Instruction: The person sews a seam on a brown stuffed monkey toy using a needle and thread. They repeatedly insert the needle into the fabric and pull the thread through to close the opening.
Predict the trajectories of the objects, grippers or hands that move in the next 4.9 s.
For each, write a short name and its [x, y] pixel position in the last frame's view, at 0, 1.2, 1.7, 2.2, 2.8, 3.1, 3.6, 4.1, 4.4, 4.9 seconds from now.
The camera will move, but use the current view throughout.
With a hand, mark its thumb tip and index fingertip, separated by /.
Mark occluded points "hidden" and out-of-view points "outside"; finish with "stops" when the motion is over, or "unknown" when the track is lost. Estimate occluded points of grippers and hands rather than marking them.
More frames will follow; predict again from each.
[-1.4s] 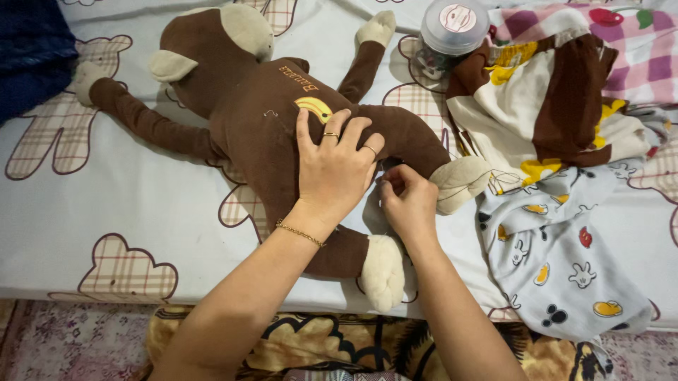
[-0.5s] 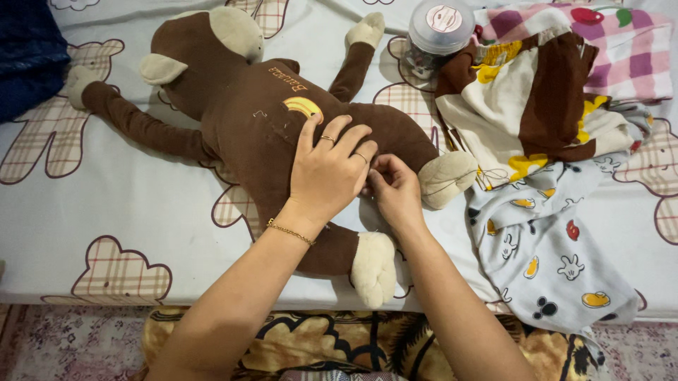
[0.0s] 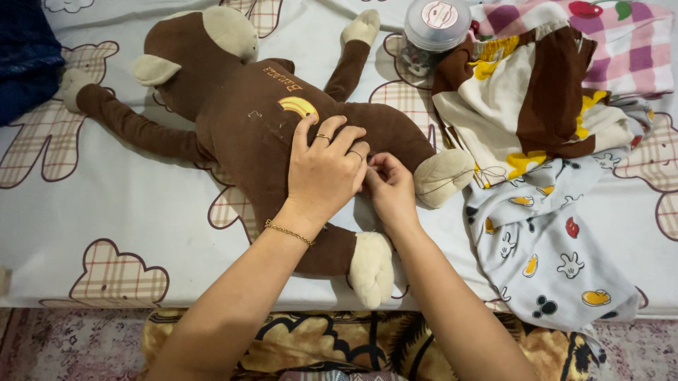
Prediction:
sewing needle with dark thread: [369, 165] [367, 162] [361, 162] [367, 150] [390, 150] [401, 149] [418, 149] [436, 148] [421, 156] [426, 162]
left hand: [362, 155]/[359, 148] [361, 158]/[358, 151] [353, 160]/[350, 152] [355, 161]/[354, 156] [352, 158]/[351, 160] stops
right hand: [366, 167]/[366, 163] [366, 166]/[366, 163] [364, 165]/[364, 161] [372, 156]/[374, 146] [581, 85]/[569, 93] [565, 134]/[588, 106] [422, 156]/[422, 143] [439, 150]/[439, 155] [424, 163]/[427, 156] [429, 168]/[430, 170]

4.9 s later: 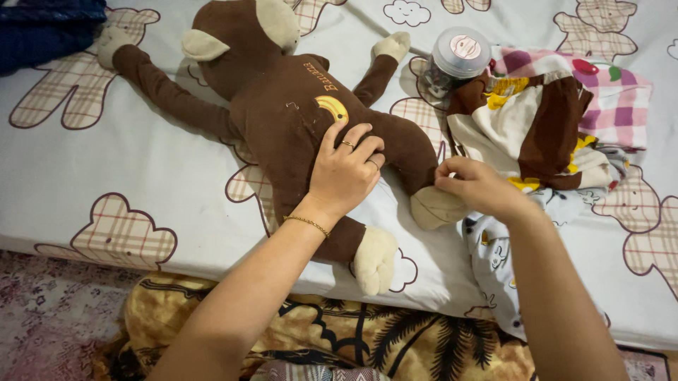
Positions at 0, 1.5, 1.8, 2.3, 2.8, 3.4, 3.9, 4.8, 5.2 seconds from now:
sewing needle with dark thread: [436, 177] hidden hidden [410, 149] [512, 143] [463, 192] [436, 181] [396, 163] [397, 162]
left hand: [375, 162]/[375, 163] [377, 166]/[377, 166] [377, 167]/[378, 167] [377, 168]/[379, 168] [378, 166]/[380, 166] [379, 167]/[379, 166] [376, 169]/[375, 166] [380, 173]/[378, 166] [390, 168]/[385, 159]
right hand: [439, 182]/[438, 185] [590, 120]/[598, 122] [434, 158]/[439, 140] [424, 156]/[424, 159] [511, 145]/[513, 144] [464, 199]/[492, 211] [515, 190]/[518, 151] [420, 185]/[427, 132] [394, 173]/[407, 145]

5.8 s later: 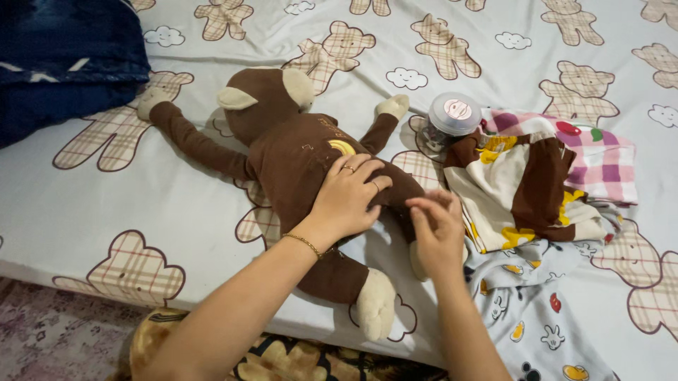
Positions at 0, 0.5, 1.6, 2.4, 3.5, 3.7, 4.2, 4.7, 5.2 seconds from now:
sewing needle with dark thread: [410, 204] [390, 219] [383, 218] [382, 216] [382, 215] [382, 213] [384, 209] [388, 209] [387, 197]
left hand: [377, 206]/[386, 185] [378, 199]/[384, 184] [380, 200]/[386, 186] [380, 197]/[385, 187] [381, 200]/[376, 200] [381, 199]/[376, 200] [380, 205]/[377, 203] [379, 221]/[378, 202] [378, 203]/[377, 198]
right hand: [417, 212]/[414, 205] [392, 224]/[392, 215] [385, 222]/[385, 215] [384, 220]/[386, 213] [384, 218]/[383, 209] [382, 216]/[382, 208] [385, 213]/[386, 208] [386, 214]/[399, 211] [388, 204]/[392, 191]

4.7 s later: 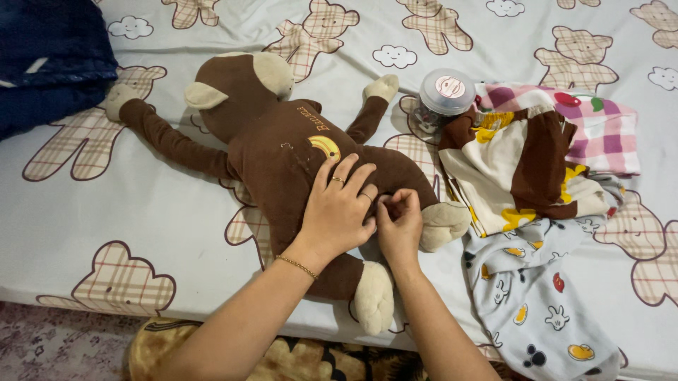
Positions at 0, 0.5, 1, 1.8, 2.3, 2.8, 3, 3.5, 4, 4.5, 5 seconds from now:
sewing needle with dark thread: [380, 199] [378, 189] hidden hidden hidden [387, 195] [403, 190] [415, 190] [391, 208] [410, 218] [392, 216]
left hand: [370, 215]/[368, 196] [368, 197]/[366, 192] [366, 200]/[364, 197] [371, 202]/[368, 196] [370, 200]/[367, 195] [369, 200]/[368, 195] [367, 202]/[369, 195] [369, 203]/[368, 195] [368, 200]/[366, 196] [368, 199]/[366, 197] [363, 200]/[368, 196]
right hand: [379, 205]/[393, 200] [379, 195]/[383, 182] [582, 163]/[583, 162] [484, 178]/[480, 182] [594, 173]/[570, 181] [388, 200]/[394, 201] [405, 189]/[405, 197] [428, 185]/[418, 188] [392, 211]/[401, 218] [416, 224]/[418, 222] [469, 227]/[458, 197]

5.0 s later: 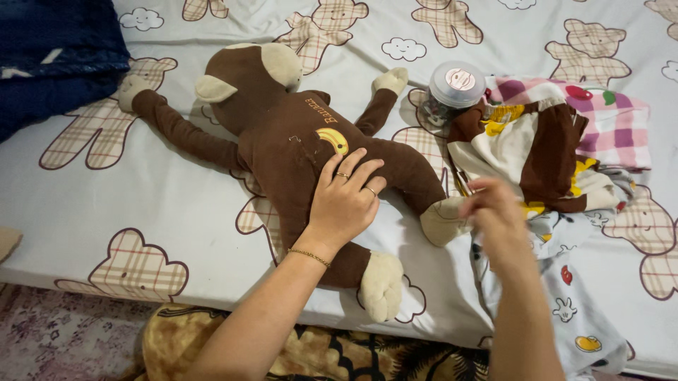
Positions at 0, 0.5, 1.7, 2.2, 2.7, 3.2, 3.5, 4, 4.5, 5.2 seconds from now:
sewing needle with dark thread: [400, 208] [383, 206] [378, 206] [380, 207] [384, 205] [379, 203] [379, 200] [379, 200] [380, 200] [389, 198]
left hand: [372, 191]/[378, 186] [375, 189]/[378, 180] [376, 187]/[376, 179] [374, 189]/[376, 179] [380, 188]/[379, 179] [376, 189]/[377, 180] [378, 187]/[377, 182] [376, 190]/[375, 187] [375, 193]/[377, 190] [387, 188]/[379, 181]
right hand: [478, 218]/[467, 189] [391, 212]/[382, 200] [383, 210]/[380, 202] [383, 211]/[381, 205] [381, 206]/[379, 201] [379, 206]/[376, 202] [377, 203]/[374, 198] [379, 200]/[378, 196] [380, 202]/[385, 196] [382, 197]/[392, 197]

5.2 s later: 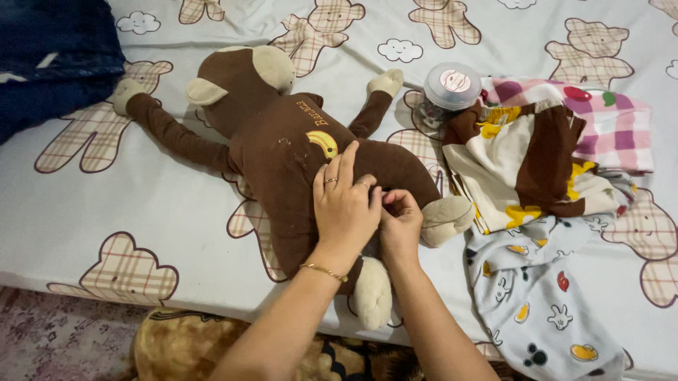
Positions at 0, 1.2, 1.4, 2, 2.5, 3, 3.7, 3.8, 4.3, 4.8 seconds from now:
brown stuffed monkey toy: [292, 150] [278, 154] [278, 154] [278, 154] [291, 149] stops
sewing needle with dark thread: [382, 201] [388, 178] [480, 163] hidden hidden hidden [373, 217] [375, 215] [371, 209] [369, 210]
left hand: [378, 191]/[370, 184] [385, 194]/[383, 156] [393, 237]/[398, 218] [372, 199]/[372, 190] [361, 202]/[366, 180] [360, 201]/[365, 181] [363, 192]/[362, 178] stops
right hand: [375, 201]/[386, 200] [401, 182]/[384, 178] [501, 167]/[476, 168] [405, 200]/[407, 217] [487, 201]/[516, 236] [506, 209]/[514, 196] [377, 220]/[371, 209] [376, 222]/[373, 210] [373, 211]/[375, 207] [371, 212]/[369, 206]

